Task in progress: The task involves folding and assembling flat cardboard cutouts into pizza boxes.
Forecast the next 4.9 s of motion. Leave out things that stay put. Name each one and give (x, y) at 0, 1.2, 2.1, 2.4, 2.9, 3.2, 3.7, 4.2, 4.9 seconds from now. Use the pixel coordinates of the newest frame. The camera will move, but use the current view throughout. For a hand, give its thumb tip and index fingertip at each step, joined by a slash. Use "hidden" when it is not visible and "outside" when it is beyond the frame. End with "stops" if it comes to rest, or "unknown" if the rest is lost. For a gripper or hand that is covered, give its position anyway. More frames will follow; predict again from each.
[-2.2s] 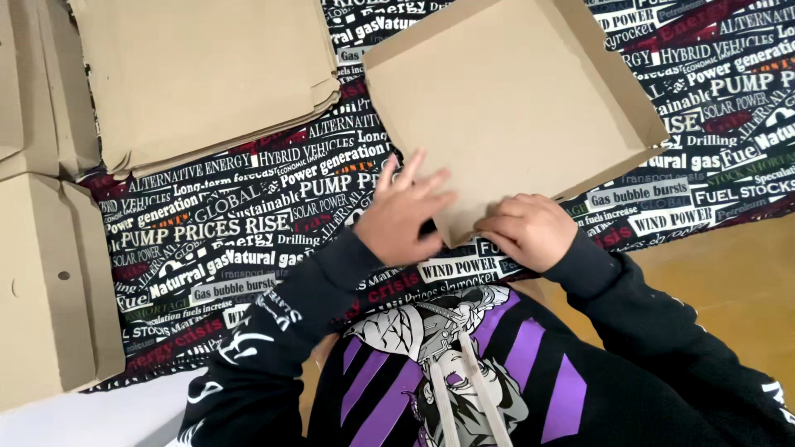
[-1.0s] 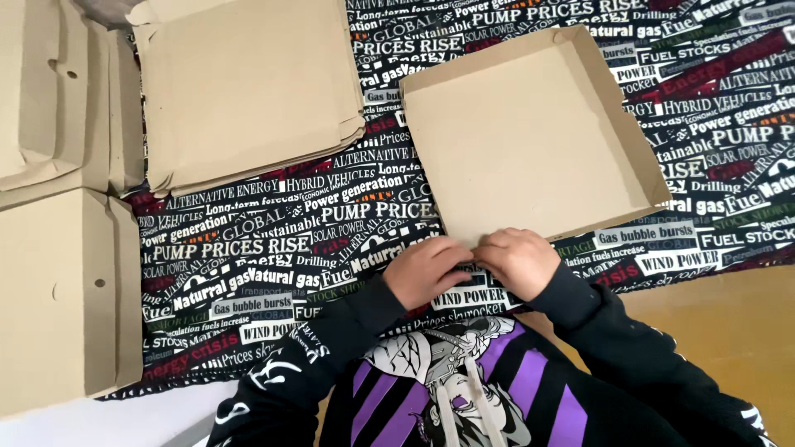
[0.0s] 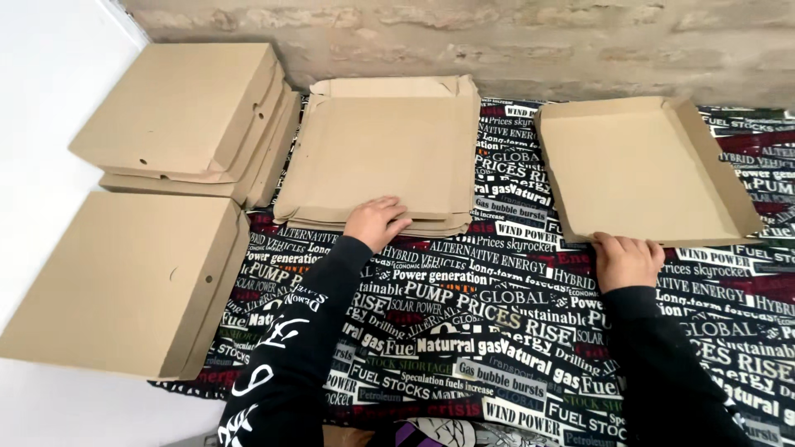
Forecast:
cardboard pizza box lid: (640, 171) (561, 241) stops
cardboard pizza box base: (383, 151) (413, 265) (403, 265) (400, 263) (423, 259) (428, 254) (417, 251) (421, 246) (412, 252)
left hand: (411, 226)/(405, 210) (376, 316)/(375, 296) (396, 391)/(390, 392) (405, 374)/(401, 378) (406, 376)/(398, 375) (411, 387)/(402, 362) (300, 269)/(305, 260) (363, 340)/(333, 307) (299, 203)/(287, 191)
right hand: (597, 242)/(597, 239) (471, 358)/(460, 339) (415, 365)/(422, 360) (433, 354)/(433, 341) (424, 363)/(427, 361) (412, 370)/(416, 368) (507, 349)/(505, 321) (544, 233)/(573, 205) (475, 362)/(473, 367)

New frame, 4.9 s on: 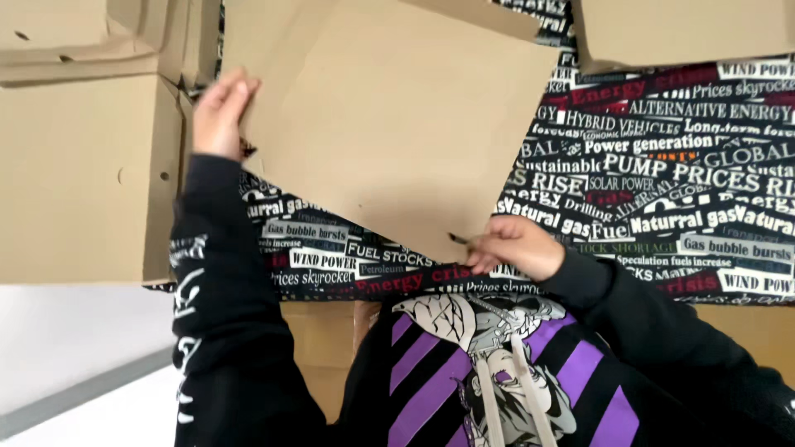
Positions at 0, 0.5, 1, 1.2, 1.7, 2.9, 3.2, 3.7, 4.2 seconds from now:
cardboard pizza box lid: (686, 30) (686, 30) (686, 30) (686, 30) (686, 30) outside outside outside outside
cardboard pizza box base: (397, 124) (405, 151) (400, 144) (398, 135) (397, 118) (441, 163) (452, 164) (468, 170) (468, 170)
left hand: (247, 81)/(229, 67) (390, 300)/(384, 265) (395, 271)/(393, 269) (402, 256)/(398, 259) (418, 263)/(410, 236) (344, 219)/(341, 191) (338, 222)/(334, 192) (385, 128)/(374, 95) (565, 29)/outside
right hand: (479, 238)/(477, 244) (432, 267)/(420, 237) (409, 256)/(412, 248) (404, 257)/(410, 247) (412, 261)/(418, 252) (655, 97)/(678, 59) (721, 23)/(716, 25) outside outside

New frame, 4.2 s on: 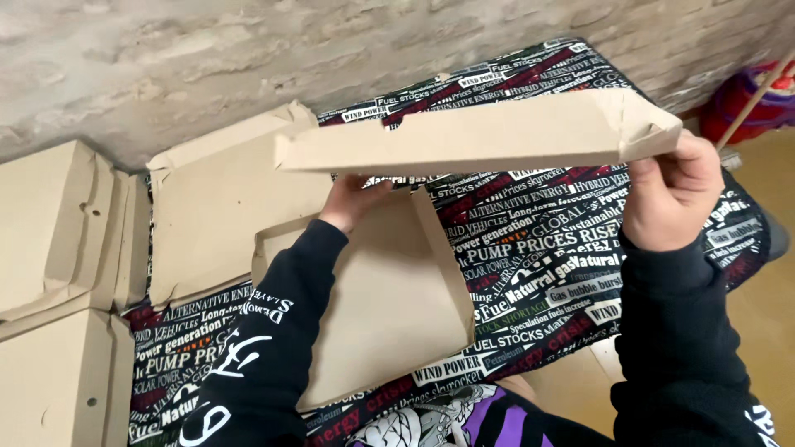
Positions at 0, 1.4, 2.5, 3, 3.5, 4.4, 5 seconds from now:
cardboard pizza box lid: (478, 134) (375, 281) (370, 291) (370, 307) stops
left hand: (389, 186)/(371, 154) (284, 322)/(268, 288) (271, 243)/(270, 247) (275, 233)/(275, 242) (281, 244)/(278, 252) (286, 237)/(278, 243) (274, 242)/(269, 246)
right hand: (638, 152)/(656, 139) (458, 238)/(453, 224) (430, 200)/(434, 190) (406, 189)/(413, 193) (403, 205)/(410, 204) (431, 211)/(436, 199) (416, 235)/(413, 221)

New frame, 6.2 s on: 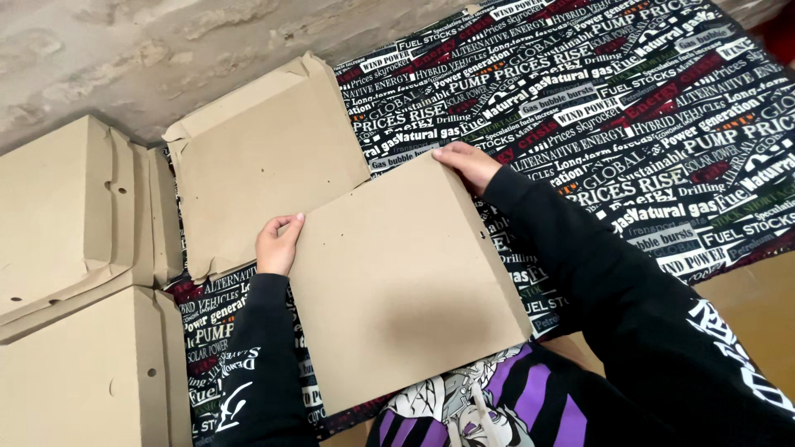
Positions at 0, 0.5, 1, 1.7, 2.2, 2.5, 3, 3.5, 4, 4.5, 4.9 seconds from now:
cardboard pizza box lid: (400, 281) (403, 279) (404, 279) (407, 278) (397, 280) (380, 258) outside outside outside outside (26, 436)
left hand: (301, 214)/(296, 218) (301, 213)/(295, 217) (303, 211)/(296, 216) (303, 211)/(295, 216) (329, 346)/(317, 323) (318, 360)/(311, 327) outside outside outside outside outside
right hand: (434, 152)/(438, 157) (421, 154)/(428, 161) (425, 156)/(431, 164) (428, 154)/(435, 160) (489, 286)/(480, 263) (486, 257)/(473, 239) (456, 228)/(434, 218) (467, 218)/(450, 216) (463, 230)/(450, 226) (463, 237)/(452, 232) (458, 248)/(448, 243)

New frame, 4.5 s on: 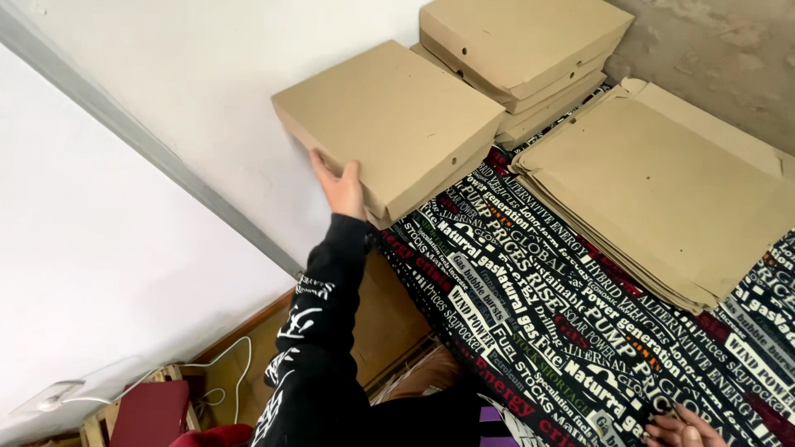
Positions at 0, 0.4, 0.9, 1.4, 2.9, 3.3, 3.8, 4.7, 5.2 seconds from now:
cardboard pizza box lid: (388, 124) (390, 113) (413, 125) stops
flat cardboard cutout with dark specks: (653, 186) (653, 186) (653, 186) (669, 184) (668, 184) (696, 205) (691, 326) (697, 327) (721, 353)
left hand: (351, 163)/(313, 154) (337, 141)/(305, 133) (549, 196)/(551, 174) (647, 276)/(663, 250) (658, 276)/(679, 271) (679, 293)/(699, 298) (570, 360)/(586, 357) (601, 398)/(592, 389) outside/(648, 400)
right hand: (692, 430)/(681, 410) (688, 432)/(678, 413) (685, 441)/(675, 419) (690, 444)/(685, 421) (678, 444)/(676, 419) (686, 438)/(710, 418) (600, 419)/(615, 398) (638, 420)/(646, 410) (617, 415)/(615, 409)

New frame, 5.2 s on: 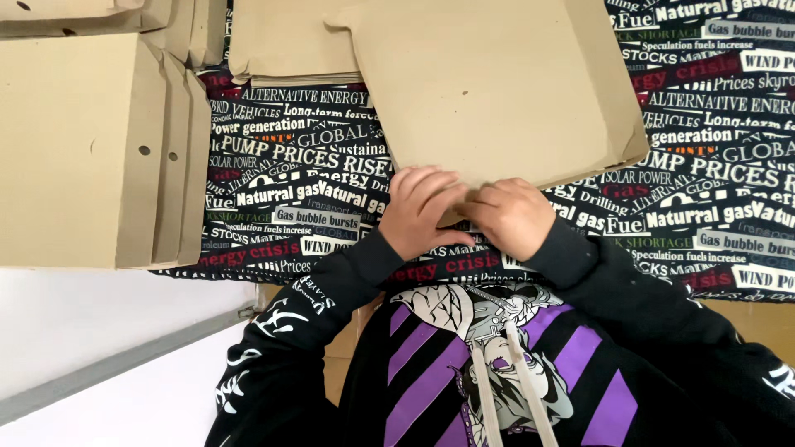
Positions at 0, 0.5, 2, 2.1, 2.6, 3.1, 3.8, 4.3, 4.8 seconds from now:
flat cardboard cutout with dark specks: (491, 87) (490, 95) (436, 61) (438, 65) (437, 67) (439, 65) (483, 73) stops
left hand: (477, 242)/(463, 188) (425, 203)/(384, 172) (417, 215)/(421, 205) (418, 213)/(422, 203) (411, 217)/(413, 209) (404, 213)/(407, 207) (420, 206)/(419, 185) (425, 220)/(427, 194) (415, 213)/(409, 199)
right hand: (465, 213)/(463, 208) (452, 217)/(451, 211) (492, 164)/(487, 150) (491, 163)/(486, 155) (447, 195)/(449, 183) (448, 192)/(447, 179) (448, 198)/(447, 193) (437, 209)/(432, 208) (435, 210)/(425, 209)

